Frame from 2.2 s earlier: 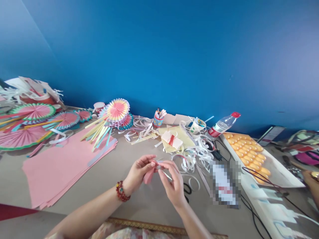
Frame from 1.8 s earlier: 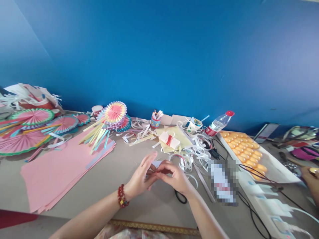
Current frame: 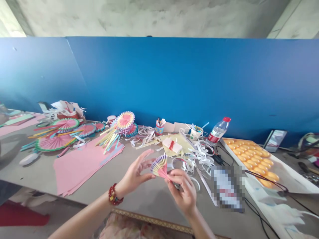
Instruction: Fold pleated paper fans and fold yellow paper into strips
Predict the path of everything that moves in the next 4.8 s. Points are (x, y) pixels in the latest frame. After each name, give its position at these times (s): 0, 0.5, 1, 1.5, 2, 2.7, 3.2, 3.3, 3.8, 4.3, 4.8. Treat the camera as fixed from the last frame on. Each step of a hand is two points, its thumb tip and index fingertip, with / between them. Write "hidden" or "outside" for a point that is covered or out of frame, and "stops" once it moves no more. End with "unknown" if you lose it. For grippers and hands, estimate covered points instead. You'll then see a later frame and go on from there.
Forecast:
pleated pink, yellow and purple paper fan: (160, 167) (158, 163) (159, 154) (158, 159) (158, 157) (151, 179) (151, 179) (150, 179) (148, 175) stops
roll of white double-sided tape: (179, 164) (179, 164) (179, 164) (179, 164) (179, 164) (179, 164) (179, 164) (178, 162) (174, 156) (169, 147) (169, 143)
left hand: (155, 176)/(155, 154) (155, 166)/(154, 154) (147, 159)/(149, 152) (153, 159)/(154, 153) (149, 153)/(149, 151) (155, 171)/(161, 164) (156, 166)/(160, 167) (155, 164)/(160, 165) (164, 158)/(168, 148) (164, 145)/(167, 144) (164, 143)/(165, 135)
right hand: (170, 180)/(167, 178) (166, 168)/(173, 156) (171, 156)/(172, 150) (169, 159)/(168, 153) (167, 164)/(168, 158) (160, 183)/(159, 179) (189, 171)/(182, 171) (186, 168)/(182, 168) (175, 160)/(174, 160) (174, 152)/(172, 151) (171, 146)/(167, 146)

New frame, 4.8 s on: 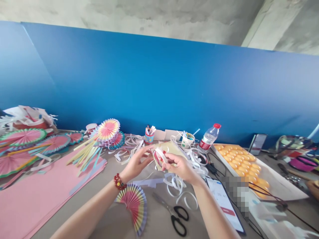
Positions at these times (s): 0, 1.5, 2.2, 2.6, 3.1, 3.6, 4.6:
roll of white double-sided tape: (160, 157) (176, 132) (159, 158) (153, 164) (154, 163) (151, 153) (154, 155)
left hand: (154, 159)/(155, 148) (186, 182)/(186, 178) (157, 169)/(156, 166) (153, 174)/(154, 170) (149, 170)/(153, 167) (149, 158)/(150, 150) (145, 159)/(147, 157)
right hand: (163, 163)/(159, 162) (181, 134)/(177, 135) (165, 154)/(162, 160) (160, 164)/(154, 158) (163, 162)/(155, 155) (150, 170)/(150, 161) (153, 171)/(149, 170)

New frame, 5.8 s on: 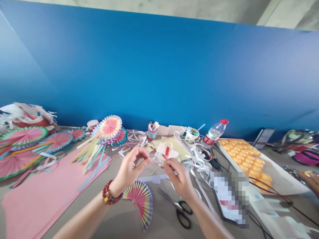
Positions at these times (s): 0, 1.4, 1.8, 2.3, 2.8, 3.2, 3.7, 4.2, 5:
pleated pink, yellow and purple paper fan: (141, 200) (141, 200) (141, 200) (141, 200) (142, 200) (143, 204) (145, 199) (147, 186) (145, 181)
roll of white double-sided tape: (160, 159) (162, 160) (171, 159) (171, 163) (171, 167) stops
short strip of white tape: hidden hidden (148, 153) (158, 167) (172, 170) (158, 170) (157, 168) (166, 157) (159, 165)
left hand: (149, 159)/(147, 158) (150, 159)/(152, 161) (141, 151)/(140, 152) (151, 164)/(150, 165) (142, 191)/(146, 169) (135, 206)/(143, 195) (135, 202)/(140, 200) (138, 190)/(140, 189) (144, 183)/(142, 168)
right hand: (165, 165)/(163, 171) (170, 157)/(168, 164) (170, 167)/(169, 168) (166, 167)/(167, 167) (179, 176)/(179, 175) (163, 199)/(160, 178) (160, 195)/(159, 175) (159, 193)/(167, 168) (153, 193)/(159, 173)

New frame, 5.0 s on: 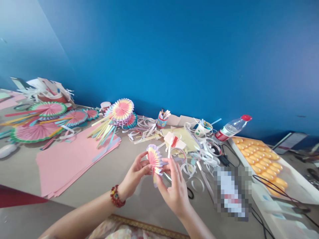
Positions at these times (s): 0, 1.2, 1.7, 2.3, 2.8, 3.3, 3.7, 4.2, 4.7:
pleated pink, yellow and purple paper fan: (155, 161) (154, 177) (154, 174) (150, 170) (149, 171) (150, 171) stops
short strip of white tape: (169, 150) (176, 139) (177, 135) (159, 169) (158, 167) (158, 166) (157, 165) stops
left hand: (152, 164)/(150, 151) (158, 176)/(160, 158) (157, 172)/(162, 166) (155, 172)/(159, 161) (154, 173)/(159, 163) (154, 173)/(159, 161) (153, 172)/(157, 164) (154, 172)/(156, 172) (154, 172)/(157, 174)
right hand: (160, 174)/(169, 157) (165, 165)/(174, 150) (168, 157)/(177, 141) (162, 164)/(167, 165) (161, 161)/(165, 164) stops

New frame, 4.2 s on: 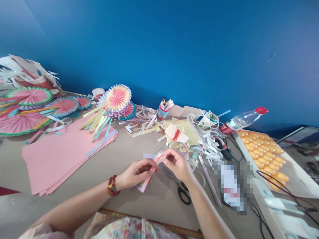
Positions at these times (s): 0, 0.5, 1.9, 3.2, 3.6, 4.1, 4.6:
pleated pink, yellow and purple paper fan: (151, 172) (151, 171) (151, 171) (156, 168) (156, 169) (153, 170) (147, 176)
left hand: (154, 171)/(157, 170) (154, 171)/(157, 172) (151, 174)/(156, 172) (151, 175)/(154, 175) (152, 176)/(156, 176) (153, 171)/(153, 164) (153, 168)/(154, 174)
right hand: (162, 157)/(164, 160) (163, 158)/(165, 160) (162, 157)/(164, 157) (160, 170)/(167, 140) (164, 162)/(171, 138) (162, 160)/(170, 141) (153, 167)/(162, 143)

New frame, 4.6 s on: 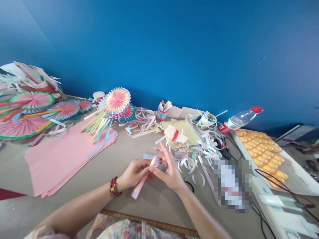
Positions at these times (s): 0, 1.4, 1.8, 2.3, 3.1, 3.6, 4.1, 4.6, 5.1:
pleated pink, yellow and purple paper fan: (147, 175) (149, 171) (150, 166) (148, 166) (149, 167) (148, 167) stops
right hand: (153, 167)/(161, 143) (160, 158)/(161, 149) (159, 163)/(159, 158) (154, 164)/(150, 164) stops

